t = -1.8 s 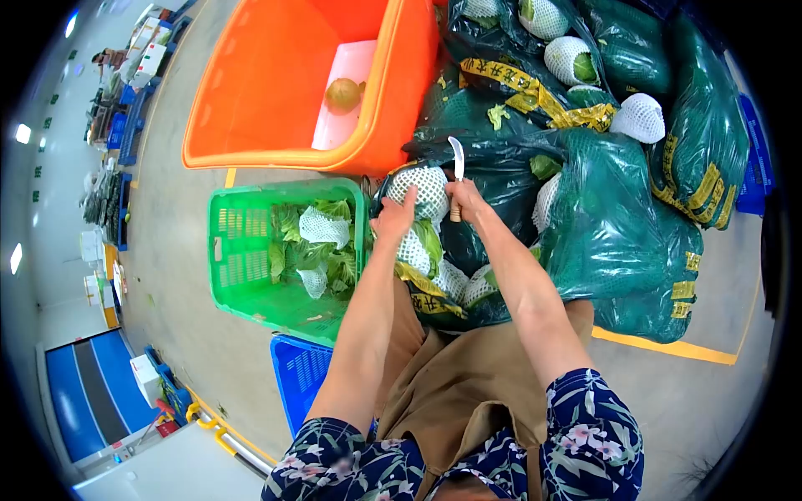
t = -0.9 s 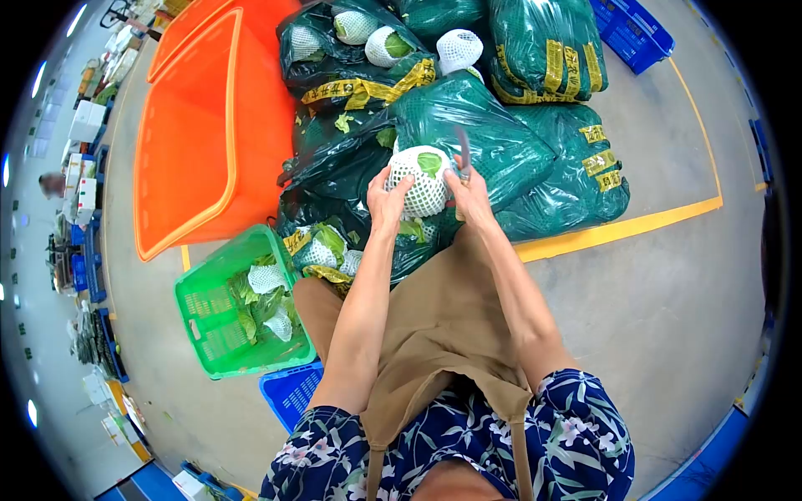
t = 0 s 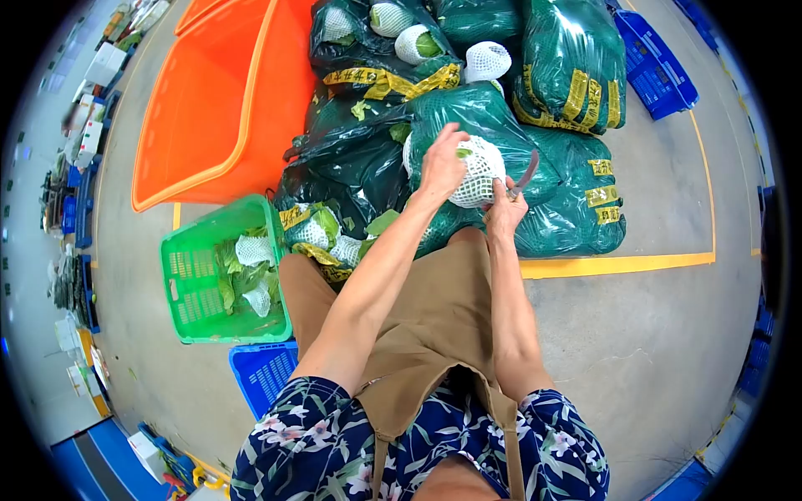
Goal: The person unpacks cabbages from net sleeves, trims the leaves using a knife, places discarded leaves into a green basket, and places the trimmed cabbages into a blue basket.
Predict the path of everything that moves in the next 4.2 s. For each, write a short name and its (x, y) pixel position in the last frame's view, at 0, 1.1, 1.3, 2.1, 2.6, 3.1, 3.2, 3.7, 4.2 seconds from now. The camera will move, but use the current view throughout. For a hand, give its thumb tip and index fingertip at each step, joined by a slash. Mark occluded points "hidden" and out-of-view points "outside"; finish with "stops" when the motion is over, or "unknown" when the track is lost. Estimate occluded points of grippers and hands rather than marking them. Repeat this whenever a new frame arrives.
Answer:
curved knife with wooden handle: (521, 183) hidden hidden (469, 189) (480, 178) (489, 180) (481, 180) (494, 181) (495, 140)
green cabbage: (472, 172) (456, 181) (449, 181) (451, 186) (460, 179) (445, 183) (451, 183) (459, 185) (425, 184)
white foam net sleeve: (475, 173) (471, 145) (469, 146) (489, 149) (489, 149) (489, 149) (489, 149) (489, 149) (463, 143)
loose cabbage leaves: hidden hidden hidden hidden hidden hidden hidden (447, 221) (476, 180)
left hand: (459, 152)/(466, 138) (439, 213)/(433, 159) (426, 204)/(418, 166) (461, 207)/(432, 157) (470, 192)/(452, 149) (454, 206)/(417, 159) (464, 222)/(431, 167) (474, 168)/(449, 153) (408, 167)/(402, 160)
right hand: (497, 180)/(501, 176) (494, 136)/(495, 130) (494, 141)/(497, 137) (486, 200)/(488, 198) (489, 189)/(489, 188) (475, 188)/(485, 185) (458, 194)/(482, 180) (482, 209)/(486, 197) (482, 162)/(494, 135)

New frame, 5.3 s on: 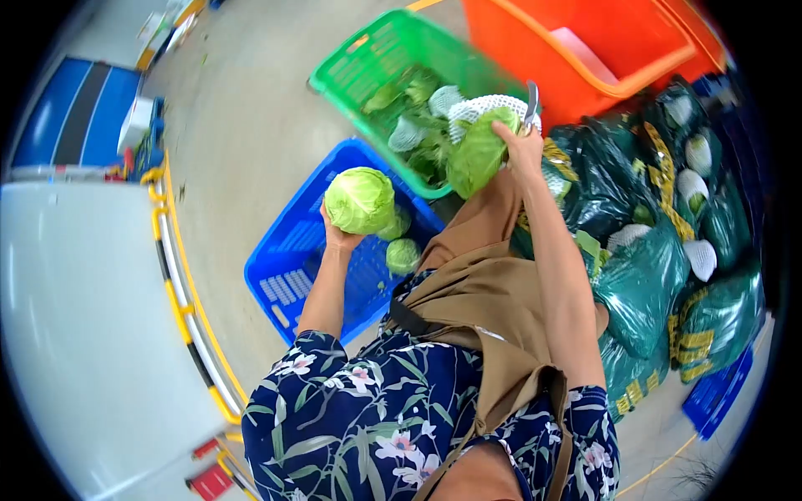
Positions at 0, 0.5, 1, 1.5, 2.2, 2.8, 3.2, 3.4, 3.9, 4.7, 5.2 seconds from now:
curved knife with wooden handle: (530, 118) (554, 137) (562, 218) (575, 194) (678, 291) (656, 323) (667, 328) (675, 316) (641, 330) (654, 322) (652, 317)
green cabbage: (360, 200) (370, 264) hidden hidden hidden hidden hidden hidden hidden hidden hidden
white foam net sleeve: (489, 114) (472, 134) stops
green cabbage: hidden hidden hidden (545, 178) (638, 277) (648, 297) (653, 299) (653, 295) (647, 300) (650, 306) (653, 306)
white foam net sleeve: hidden hidden hidden (548, 174) (645, 280) (679, 301) (661, 283) (655, 282) (680, 323) stops
loose cabbage leaves: (479, 155) (433, 158) (433, 158) hidden hidden hidden hidden hidden hidden hidden hidden
left hand: (325, 194)/(356, 180) (353, 257)/(368, 253) (576, 192)/(579, 189) (566, 152)/(545, 151) (657, 272)/(657, 264) (658, 287)/(668, 290) (668, 272)/(669, 267) (663, 265)/(660, 256) (650, 310)/(657, 269) (648, 318)/(669, 288) (654, 317)/(672, 289)
right hand: (497, 123)/(512, 119) (532, 147)/(538, 153) (571, 202)/(570, 201) (570, 186)/(563, 186) (667, 277)/(669, 274) (650, 312)/(657, 309) (664, 320)/(674, 320) (671, 309)/(672, 306) (638, 317)/(637, 317) (651, 328)/(651, 329) (644, 326)/(645, 325)

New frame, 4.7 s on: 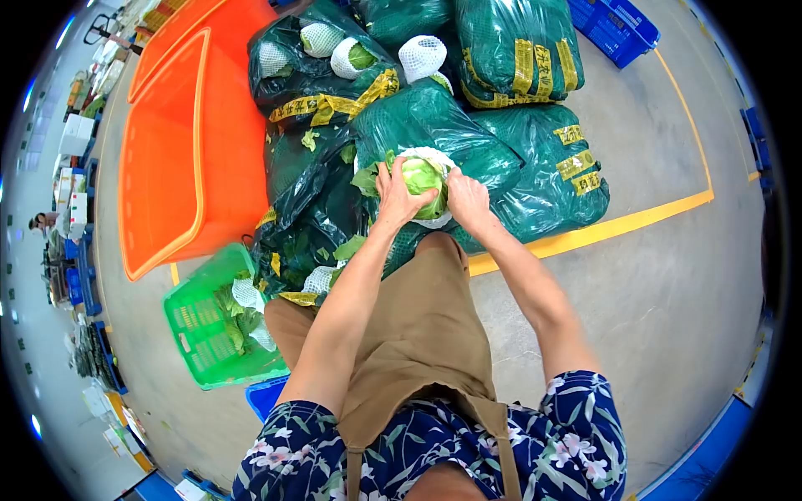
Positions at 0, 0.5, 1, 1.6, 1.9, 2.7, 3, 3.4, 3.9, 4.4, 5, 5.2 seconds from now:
curved knife with wooden handle: (449, 178) (453, 169) (457, 182) (435, 158) (457, 151) (465, 154) (409, 150) (199, 297) (270, 438) (312, 427) (259, 248) (350, 233)
green cabbage: (422, 187) (427, 179) (417, 194) (416, 191) (409, 195) (349, 216) (277, 251) (229, 388) (249, 421) (320, 410) (286, 389) (286, 389)
white foam net sleeve: (430, 165) (430, 165) (430, 165) (430, 165) (430, 165) (423, 208) (375, 202) (243, 293) (267, 303) stops
loose cabbage leaves: hidden hidden hidden hidden (441, 162) (408, 179) (348, 186) (192, 332) hidden hidden hidden hidden
left hand: (434, 195)/(404, 157) (439, 181)/(410, 147) (427, 215)/(391, 168) (420, 210)/(399, 159) (434, 214)/(403, 177) (320, 228)/(344, 213) (249, 283)/(270, 246) (214, 417)/(213, 382) (256, 436)/(247, 413) (339, 406)/(334, 399) (201, 366)/(199, 367) (269, 270)/(272, 262)
right hand: (455, 185)/(458, 183) (460, 184)/(461, 180) (464, 191)/(467, 185) (417, 180)/(427, 167) (450, 164)/(455, 162) (451, 172)/(453, 171) (388, 173)/(396, 176) (206, 320)/(209, 311) (273, 432)/(262, 436) (320, 424)/(317, 422) (263, 270)/(261, 259) (356, 252)/(359, 245)

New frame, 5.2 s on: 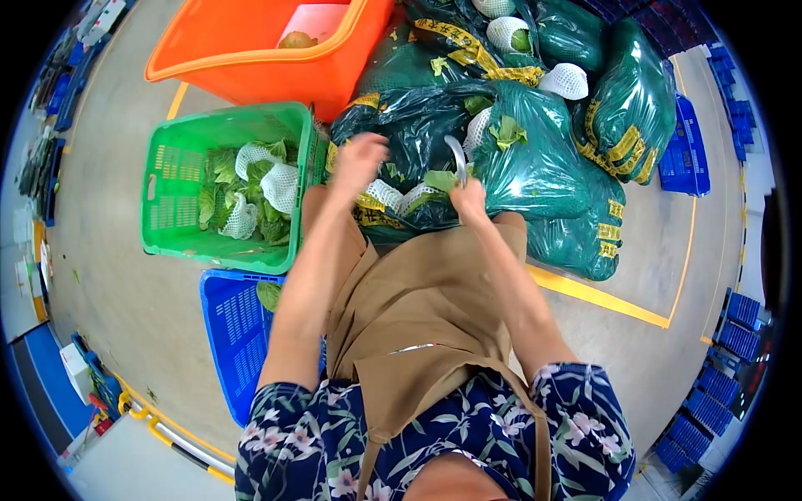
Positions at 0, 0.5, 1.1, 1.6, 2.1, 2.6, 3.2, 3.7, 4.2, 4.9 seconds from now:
curved knife with wooden handle: (460, 169) (467, 219) (456, 232) (465, 234) (565, 196) (557, 179) (547, 165) (550, 174) (538, 187) (521, 178)
green cabbage: (426, 195) (439, 200) (436, 205) (450, 198) (523, 163) (515, 183) (516, 166) (515, 168) (522, 168) (517, 161)
white foam net sleeve: (416, 198) (425, 195) (432, 205) (444, 199) (516, 168) (492, 190) (489, 185) (483, 189) (488, 186) (470, 193)
left hand: (379, 150)/(383, 144) (438, 183)/(434, 186) (431, 176)/(426, 180) (444, 168)/(442, 164) (532, 193)/(537, 175) (505, 202)/(491, 199) (529, 187)/(520, 145) (522, 196)/(514, 141) (532, 201)/(535, 152) (513, 188)/(516, 139)
right hand: (457, 188)/(458, 184) (455, 230)/(463, 207) (449, 226)/(456, 211) (465, 223)/(472, 207) (547, 196)/(547, 194) (549, 185)/(549, 190) (539, 174)/(540, 175) (542, 184)/(552, 190) (537, 198)/(541, 198) (522, 190)/(521, 189)

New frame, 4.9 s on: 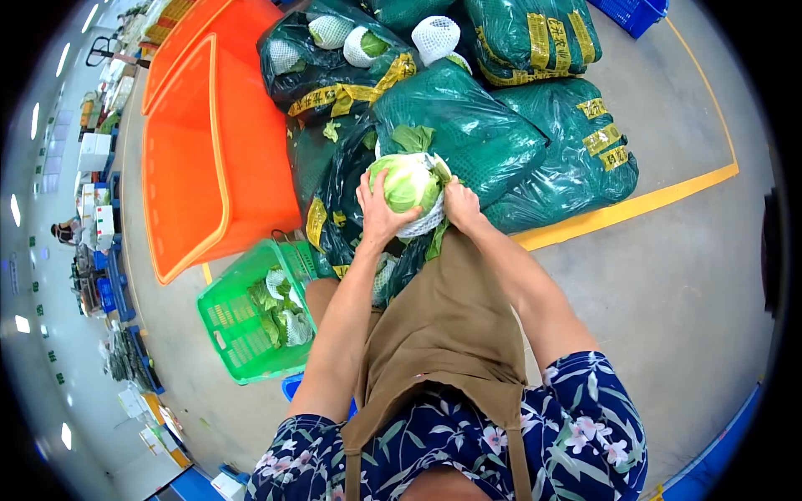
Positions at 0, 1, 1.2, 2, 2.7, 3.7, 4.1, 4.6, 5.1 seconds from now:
curved knife with wooden handle: (445, 179) (418, 164) (441, 176) (451, 196) (303, 235) (331, 393) (333, 399) (289, 343) (384, 223)
green cabbage: (405, 185) (409, 179) (421, 175) (424, 179) (318, 248) (376, 384) (375, 383) (336, 379) (336, 379)
white foam net sleeve: (424, 218) (424, 218) (424, 218) (432, 225) (320, 200) hidden hidden (298, 289) (298, 289)
loose cabbage leaves: hidden hidden hidden (446, 215) (362, 235) (299, 321) stops
left hand: (418, 211)/(385, 171) (387, 172)/(374, 165) (387, 158)/(383, 156) (394, 182)/(388, 173) (271, 279)/(274, 256) (333, 426)/(341, 413) (358, 411)/(349, 410) (347, 396)/(348, 395) (286, 278)/(288, 268)
right hand: (452, 190)/(454, 188) (411, 178)/(422, 169) (425, 197)/(439, 179) (429, 222)/(437, 197) (298, 259)/(307, 249) (330, 406)/(338, 398) (334, 411)/(343, 404) (284, 339)/(291, 351) (369, 230)/(372, 232)

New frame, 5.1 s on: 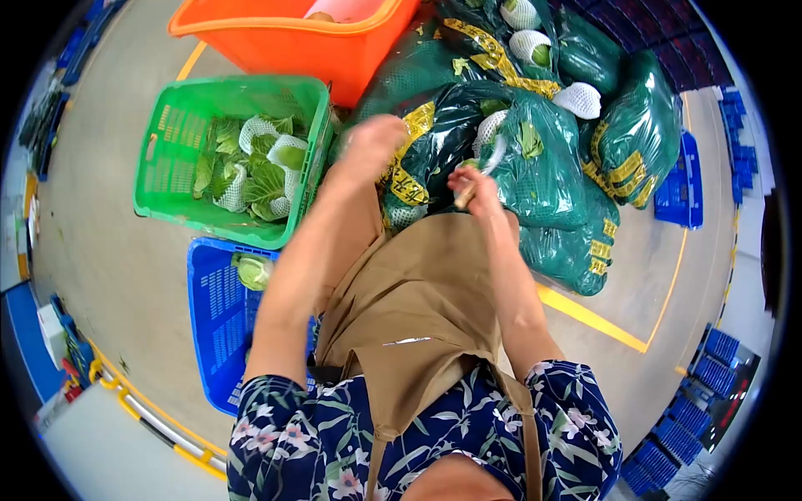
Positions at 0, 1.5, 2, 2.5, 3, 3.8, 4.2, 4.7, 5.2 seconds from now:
curved knife with wooden handle: (482, 173) (526, 203) (525, 174) (579, 170) (556, 172) (538, 168) (534, 189) (528, 166) (570, 212)
green cabbage: (403, 214) (531, 168) (501, 155) (552, 169) (563, 177) (550, 176) (527, 179) (502, 162) (563, 186)
white foam net sleeve: (403, 214) (531, 168) (501, 155) (555, 171) (555, 199) (559, 183) (533, 193) (535, 165) (604, 197)
dark green plastic bag with yellow tape: (429, 157) (497, 121) (471, 114) (485, 135) (485, 135) (505, 124) (456, 112) stops
left hand: (398, 134)/(402, 127) (516, 125)/(517, 103) (466, 113)/(463, 101) (514, 173)/(505, 132) (539, 192)/(528, 158) (518, 119)/(503, 123) (500, 161)/(488, 134) (471, 159)/(454, 137) (546, 181)/(515, 151)
right hand: (466, 165)/(462, 169) (525, 190)/(520, 188) (508, 177)/(511, 178) (560, 162)/(562, 163) (554, 172)/(556, 173) (538, 169)/(547, 170) (528, 191)/(533, 189) (516, 162)/(516, 164) (569, 210)/(573, 216)

